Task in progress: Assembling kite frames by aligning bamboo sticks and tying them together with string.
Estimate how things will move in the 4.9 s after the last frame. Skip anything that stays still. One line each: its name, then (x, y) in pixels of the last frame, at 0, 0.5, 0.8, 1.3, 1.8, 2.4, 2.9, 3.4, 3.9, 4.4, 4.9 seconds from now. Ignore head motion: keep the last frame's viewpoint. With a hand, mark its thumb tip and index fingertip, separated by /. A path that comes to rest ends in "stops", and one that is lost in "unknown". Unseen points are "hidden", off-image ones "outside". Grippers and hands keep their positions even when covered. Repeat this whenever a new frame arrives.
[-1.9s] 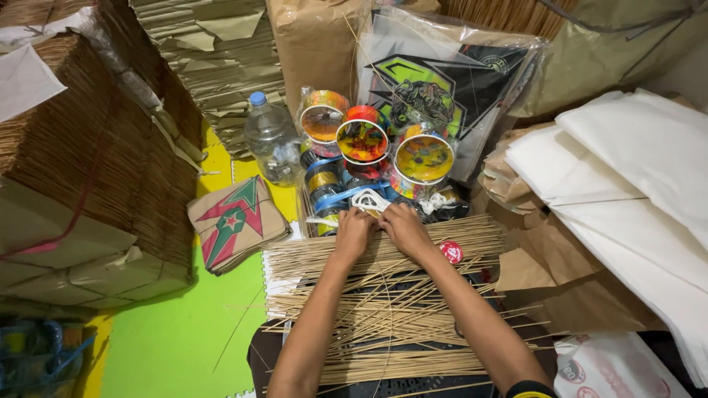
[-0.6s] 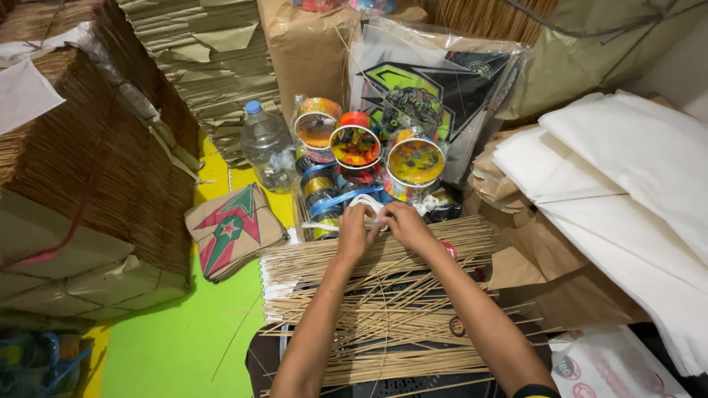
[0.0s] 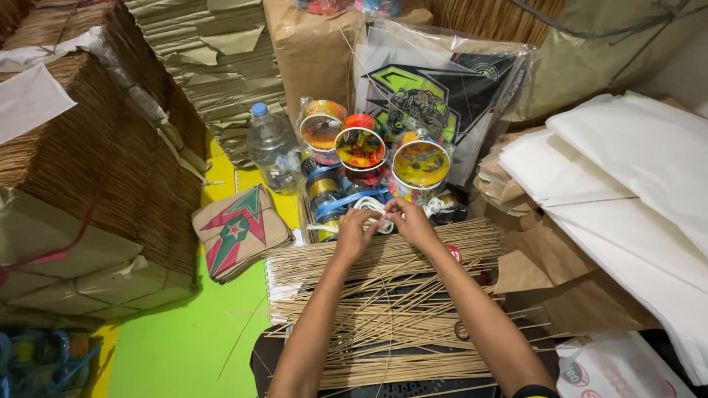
left hand: (380, 225)/(382, 218) (382, 220)/(384, 216) (377, 215)/(378, 211) (379, 218)/(381, 213) (380, 222)/(382, 212) (377, 217)/(379, 214) (381, 228)/(377, 199) (376, 219)/(379, 216) (368, 212)/(368, 209) (384, 229)/(383, 211) (386, 226)/(384, 210)
right hand: (386, 216)/(384, 209) (386, 209)/(384, 199) (390, 208)/(388, 195) (380, 217)/(377, 211) (384, 207)/(382, 195) (384, 210)/(379, 208) (379, 212)/(377, 210) (386, 206)/(383, 205) (377, 231)/(374, 220) (378, 218)/(377, 216) (396, 207)/(391, 208)

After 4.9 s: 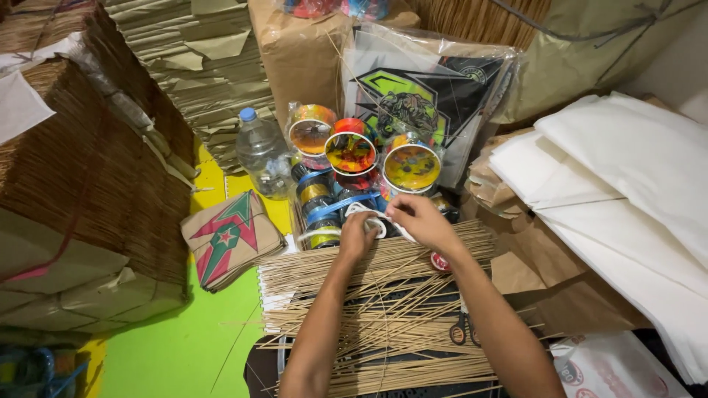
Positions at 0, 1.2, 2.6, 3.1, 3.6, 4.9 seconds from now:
thin white thread: hidden (433, 254) (481, 281) (384, 300) (381, 310) (396, 302)
left hand: (379, 230)/(377, 214) (424, 252)/(438, 239) (323, 289)/(327, 292) (365, 296)/(363, 295) (368, 324)/(366, 323) (320, 310)/(321, 306)
right hand: (388, 213)/(383, 215) (434, 270)/(429, 266) (647, 276)/(624, 279) unknown

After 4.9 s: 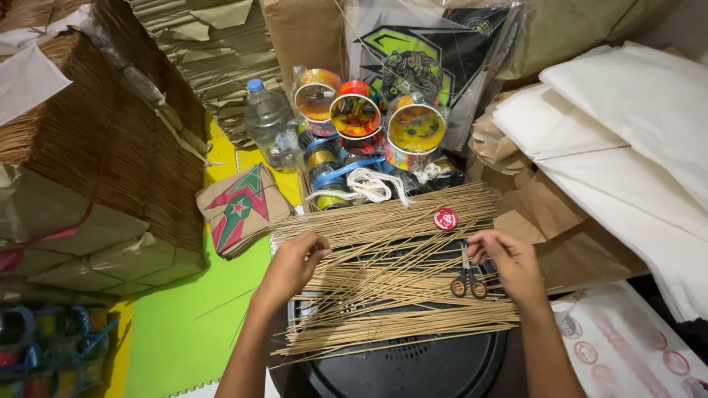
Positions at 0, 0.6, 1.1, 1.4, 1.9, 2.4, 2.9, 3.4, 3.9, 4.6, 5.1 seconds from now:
thin bamboo stick: (254, 290) (270, 271) (256, 272) (259, 275) (247, 280) (269, 272) (295, 284) (295, 289) (296, 297) stops
thin white thread: (398, 245) (368, 249) (347, 271) (344, 284) (332, 284) (341, 287) (386, 305) (390, 321) (393, 312) (407, 303) (413, 299)
left hand: (327, 253)/(328, 250) (305, 245)/(305, 240) (294, 240)/(294, 241) (294, 240)/(293, 242) (281, 238)/(281, 240) (294, 249)/(295, 249) (308, 258)/(308, 258) (300, 260)/(300, 261) (375, 296)/(391, 286) (396, 301)/(405, 291) (399, 300)/(407, 296)
right hand: (485, 236)/(470, 239) (438, 261)/(425, 266) (391, 316)/(387, 302) (381, 325)/(387, 324) (379, 339)/(382, 325) (379, 327)/(379, 324) (413, 284)/(404, 290) (407, 302)/(401, 308) (398, 302)/(394, 309) (411, 296)/(410, 303) (424, 286)/(417, 291)

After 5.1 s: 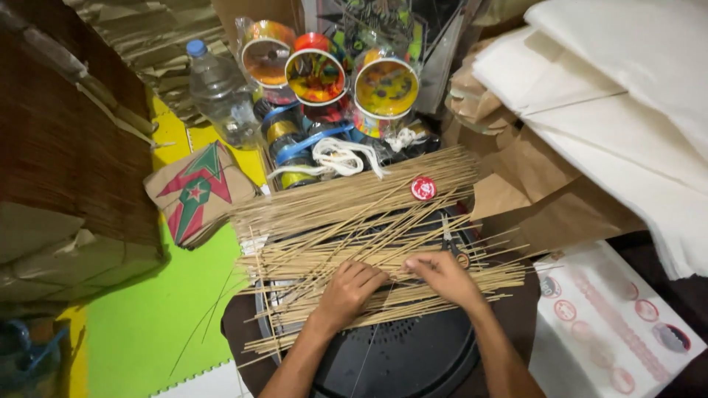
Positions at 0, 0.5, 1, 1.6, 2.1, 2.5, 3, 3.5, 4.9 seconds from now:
thin white thread: (395, 279) (391, 278) (388, 278) (405, 267) (415, 266) (418, 266) (399, 279) stops
right hand: (405, 264)/(398, 270) (399, 271)/(392, 276) (397, 271)/(387, 273) (449, 256)/(444, 252) (466, 253)/(463, 250) (479, 251)/(476, 244) (490, 239)/(488, 237) (409, 283)/(402, 278) (408, 285)/(399, 280)

